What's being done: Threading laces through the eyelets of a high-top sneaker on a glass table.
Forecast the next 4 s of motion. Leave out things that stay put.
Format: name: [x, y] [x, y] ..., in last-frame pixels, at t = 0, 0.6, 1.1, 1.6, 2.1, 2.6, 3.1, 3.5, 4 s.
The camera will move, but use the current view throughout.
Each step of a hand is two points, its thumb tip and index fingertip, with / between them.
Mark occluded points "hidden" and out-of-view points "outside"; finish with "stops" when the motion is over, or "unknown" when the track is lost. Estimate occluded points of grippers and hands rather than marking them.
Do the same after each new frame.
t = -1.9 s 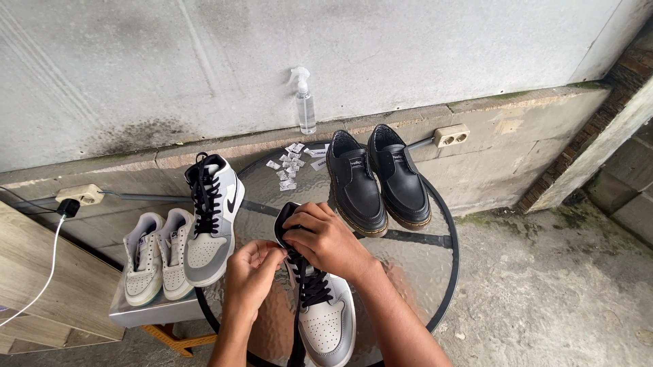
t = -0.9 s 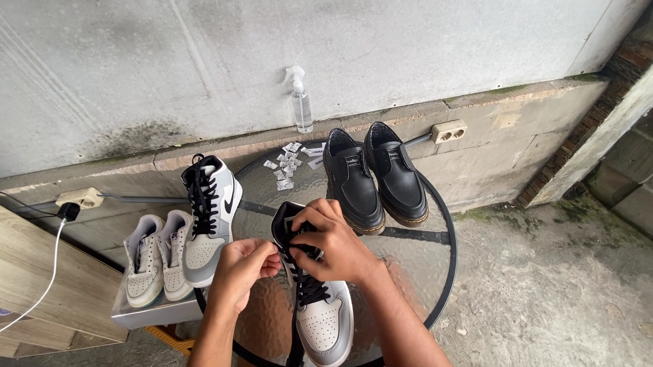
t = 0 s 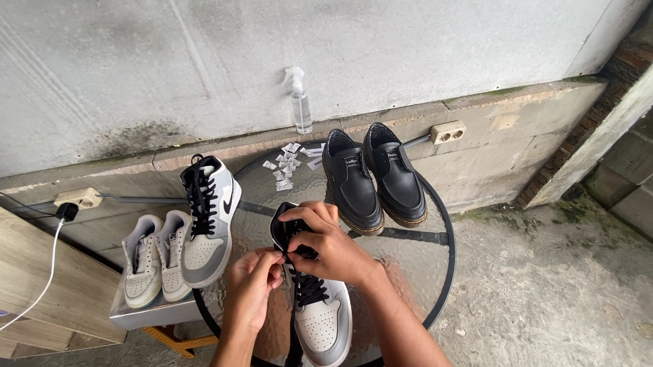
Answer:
grey and white high-top sneaker: [314, 290] [310, 290] [296, 295] [297, 291] [291, 281] stops
black shoelace: [304, 275] [305, 273] [303, 275] [303, 268] [302, 268] [302, 264] [302, 263] [303, 267] [295, 254]
left hand: [278, 255]/[281, 257] [271, 259]/[280, 232] [278, 255]/[280, 238] [291, 249]/[281, 238] [301, 261]/[285, 279] [303, 284]/[295, 296] [333, 305]/[324, 315] [362, 325]/[349, 335] [382, 263]/[369, 263]
right hand: [291, 256]/[291, 253] [281, 239]/[283, 237] [288, 237]/[293, 237] [303, 233]/[308, 231] [336, 216]/[347, 238] [323, 210]/[328, 232] [324, 208]/[327, 227] [315, 215]/[327, 230] [336, 252]/[335, 260]

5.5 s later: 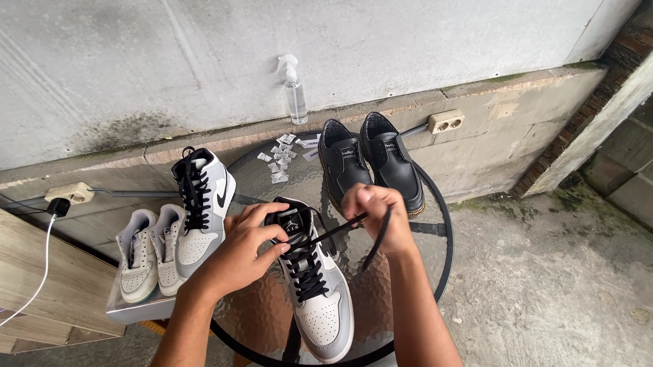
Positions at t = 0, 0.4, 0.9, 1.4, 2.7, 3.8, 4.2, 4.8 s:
grey and white high-top sneaker: [313, 281] [316, 282] [315, 282] [305, 286] [291, 286] [298, 284] [302, 287] [310, 286]
left hand: [283, 247]/[284, 251] [314, 244]/[302, 227] [306, 232]/[303, 231] [300, 230]/[298, 235] [298, 232]/[297, 233] [296, 226]/[298, 224] [300, 229]/[299, 229] [300, 231]/[305, 221]
right hand: [359, 192]/[358, 216] [327, 204]/[344, 227] [345, 194]/[352, 212] [324, 257]/[325, 251] [314, 235]/[306, 229] [312, 226]/[312, 219] [307, 226]/[304, 213] [307, 228]/[305, 215]

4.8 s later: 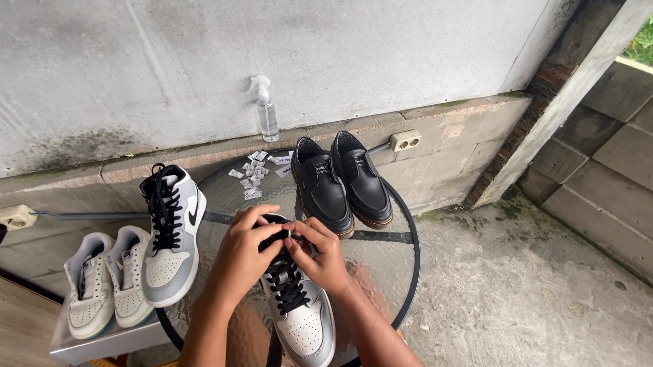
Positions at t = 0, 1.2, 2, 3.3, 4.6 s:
left hand: [280, 242]/[284, 232] [254, 248]/[256, 247] [251, 225]/[253, 221] [275, 240]/[271, 244] [280, 255]/[273, 241]
right hand: [288, 239]/[285, 226] [282, 252]/[279, 226] [281, 242]/[278, 227] [282, 244]/[281, 225] [283, 252]/[277, 230]

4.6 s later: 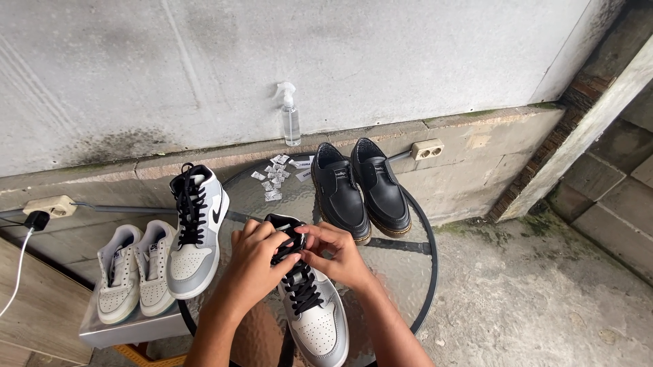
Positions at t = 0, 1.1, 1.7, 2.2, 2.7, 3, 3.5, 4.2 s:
black shoelace: [299, 276] [297, 268] [296, 268] [293, 266] [288, 272] stops
left hand: [297, 256]/[291, 242] [258, 218]/[257, 249] [254, 259]/[250, 278] [243, 242]/[247, 270] [258, 294]/[265, 308] [236, 242]/[264, 242] [246, 228]/[242, 199] [293, 194]/[292, 180]
right hand: [300, 254]/[295, 231] [301, 237]/[297, 231] [316, 246]/[304, 225] [309, 224]/[310, 236] [316, 243]/[318, 272] [314, 223]/[288, 233] [302, 213]/[302, 187] [278, 218]/[274, 228]

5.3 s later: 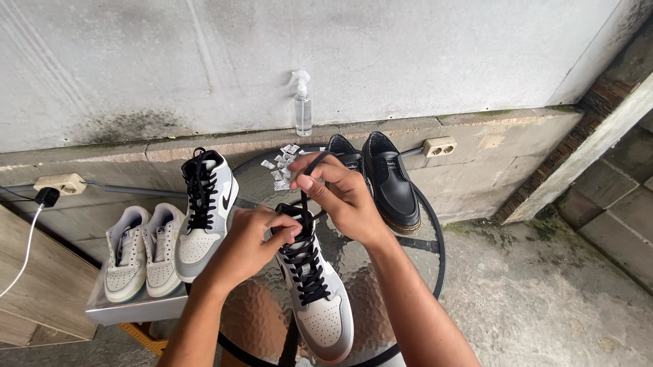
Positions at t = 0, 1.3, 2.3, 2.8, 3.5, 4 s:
black shoelace: [305, 258] [296, 265] [295, 270] [298, 262] stops
left hand: [296, 232]/[301, 226] [270, 208]/[248, 170] [316, 176]/[313, 167] [285, 227]/[288, 216] [296, 255]/[280, 257] [286, 230]/[297, 217]
right hand: [299, 180]/[294, 192] [309, 199]/[294, 206] [281, 226]/[275, 231] [288, 204]/[293, 222] [289, 218]/[282, 218] [292, 226]/[280, 222]

